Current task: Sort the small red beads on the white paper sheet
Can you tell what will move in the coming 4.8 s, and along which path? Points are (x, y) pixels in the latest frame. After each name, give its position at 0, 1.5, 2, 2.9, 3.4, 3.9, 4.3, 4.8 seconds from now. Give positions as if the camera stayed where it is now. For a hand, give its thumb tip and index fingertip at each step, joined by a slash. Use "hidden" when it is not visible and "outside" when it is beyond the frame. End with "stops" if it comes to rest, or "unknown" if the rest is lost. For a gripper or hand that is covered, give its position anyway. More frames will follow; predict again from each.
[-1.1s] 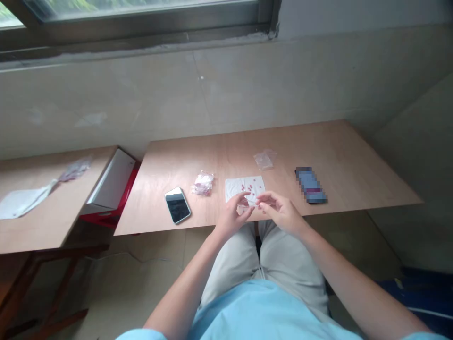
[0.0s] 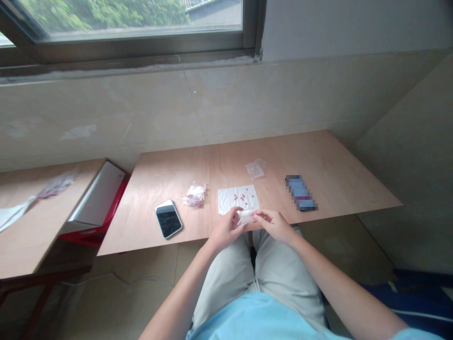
small clear plastic bag: (246, 217) (228, 192) (228, 192) (225, 189) (230, 186) (231, 179) (258, 167) (259, 167)
left hand: (245, 225)/(244, 211) (232, 199)/(233, 190) (233, 198)/(232, 190) (226, 192)/(230, 190) (227, 186)/(227, 186) (220, 187)/(221, 185) (193, 192)/(193, 189) (194, 198)/(192, 187)
right hand: (255, 217)/(251, 217) (239, 207)/(241, 191) (239, 207)/(241, 190) (240, 207)/(241, 191) (251, 192)/(249, 188) (243, 177)/(244, 175) (263, 164)/(265, 162) (271, 178)/(272, 173)

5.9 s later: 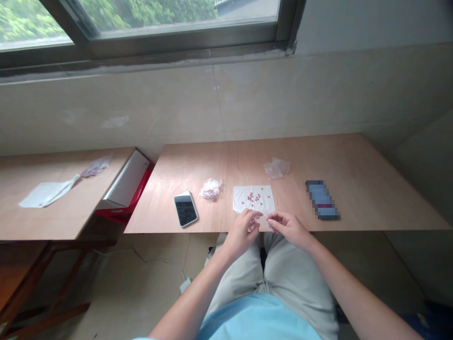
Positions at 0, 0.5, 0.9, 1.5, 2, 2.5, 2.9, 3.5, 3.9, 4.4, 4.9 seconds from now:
small clear plastic bag: (263, 222) (266, 219) (266, 234) (265, 236) (263, 236) (267, 230) (263, 227) (260, 230) (261, 227) (249, 214) (243, 197)
left hand: (258, 225)/(264, 218) (253, 217)/(254, 211) (267, 227)/(266, 237) (264, 227)/(263, 238) (262, 232)/(260, 239) (262, 233)/(256, 241) (274, 240)/(266, 214) (272, 235)/(269, 220) (270, 230)/(269, 222) (257, 215)/(256, 210) (248, 203)/(243, 197)
right hand: (269, 221)/(268, 222) (274, 219)/(272, 222) (265, 229)/(267, 233) (264, 231)/(266, 236) (261, 231)/(265, 236) (267, 226)/(271, 228) (267, 226)/(268, 227) (271, 227)/(265, 230) (270, 229)/(271, 233) (272, 217)/(270, 204) (262, 194)/(257, 179)

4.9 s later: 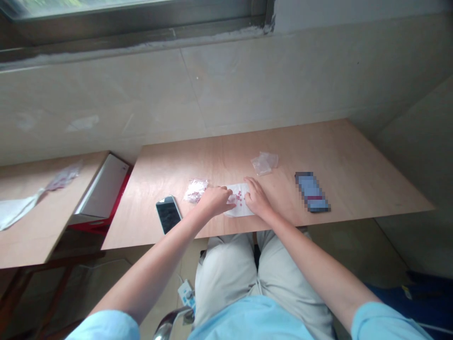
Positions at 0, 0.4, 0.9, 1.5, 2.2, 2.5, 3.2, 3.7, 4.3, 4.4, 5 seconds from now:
small clear plastic bag: (229, 198) hidden hidden hidden (226, 183) (225, 188) (228, 191) (214, 193) (224, 204) (230, 200) (266, 159)
left hand: (235, 205)/(230, 199) (235, 203)/(231, 198) (238, 198)/(238, 198) (235, 194)/(236, 195) (225, 174)/(234, 178) (231, 181)/(235, 185) (225, 206)/(229, 196) (219, 192)/(223, 189) (225, 200)/(237, 200) unknown
right hand: (249, 193)/(244, 178) (246, 195)/(240, 182) (244, 195)/(239, 183) (244, 195)/(239, 183) (250, 191)/(242, 181) (250, 190)/(243, 181) (249, 190)/(242, 181) (250, 190)/(243, 182) (225, 199)/(223, 196) (230, 191)/(229, 191) (269, 156)/(275, 145)

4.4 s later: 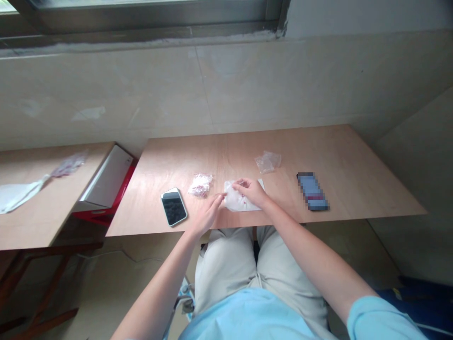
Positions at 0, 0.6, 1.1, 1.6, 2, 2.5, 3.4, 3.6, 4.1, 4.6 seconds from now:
small clear plastic bag: (234, 194) (269, 157) stops
small clear plastic bag: hidden hidden hidden hidden (201, 183) (202, 182) (235, 194) (244, 192) (271, 202) (264, 224)
small clear plastic bag: hidden hidden hidden hidden hidden hidden (216, 198) (203, 185) (199, 183) (203, 183)
right hand: (235, 185)/(234, 185) (272, 155)/(279, 145) (286, 179)/(287, 174) (287, 209)/(286, 206) (286, 210)/(284, 207) (282, 213)/(280, 209) (246, 196)/(248, 198) (252, 191)/(253, 193) (271, 199)/(265, 198) (263, 217)/(263, 223)

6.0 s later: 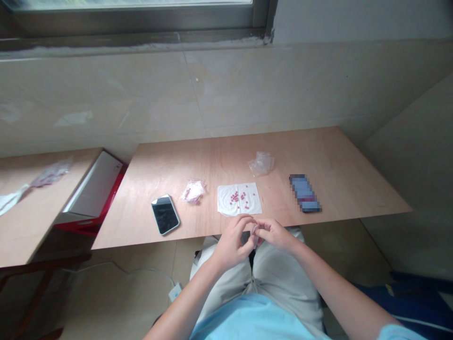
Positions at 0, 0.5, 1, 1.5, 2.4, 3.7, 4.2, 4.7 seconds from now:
small clear plastic bag: (252, 233) (250, 234) (246, 229) (246, 226) (224, 211) (232, 192) stops
left hand: (256, 238)/(258, 227) (261, 246)/(257, 226) (255, 234)/(253, 224) (253, 231)/(254, 223) (232, 213)/(228, 205) (233, 201)/(230, 195) stops
right hand: (252, 231)/(254, 236) (254, 227)/(256, 233) (257, 227)/(255, 227) (255, 230)/(252, 233) (259, 204)/(257, 192) (243, 194)/(234, 186) (242, 196)/(232, 187) (242, 196)/(232, 189)

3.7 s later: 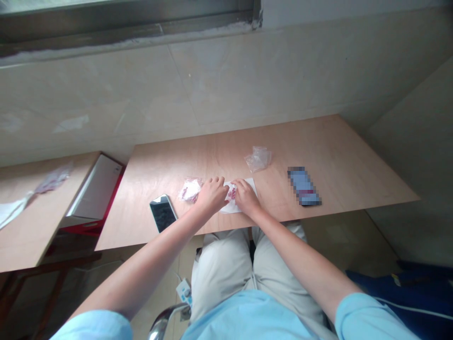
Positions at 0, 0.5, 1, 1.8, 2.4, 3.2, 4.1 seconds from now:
small clear plastic bag: (226, 190) (225, 190) (227, 192) (214, 184) (235, 167) (256, 149) (256, 156)
left hand: (228, 199)/(226, 193) (228, 200)/(224, 192) (227, 201)/(226, 193) (213, 174)/(223, 181) unknown

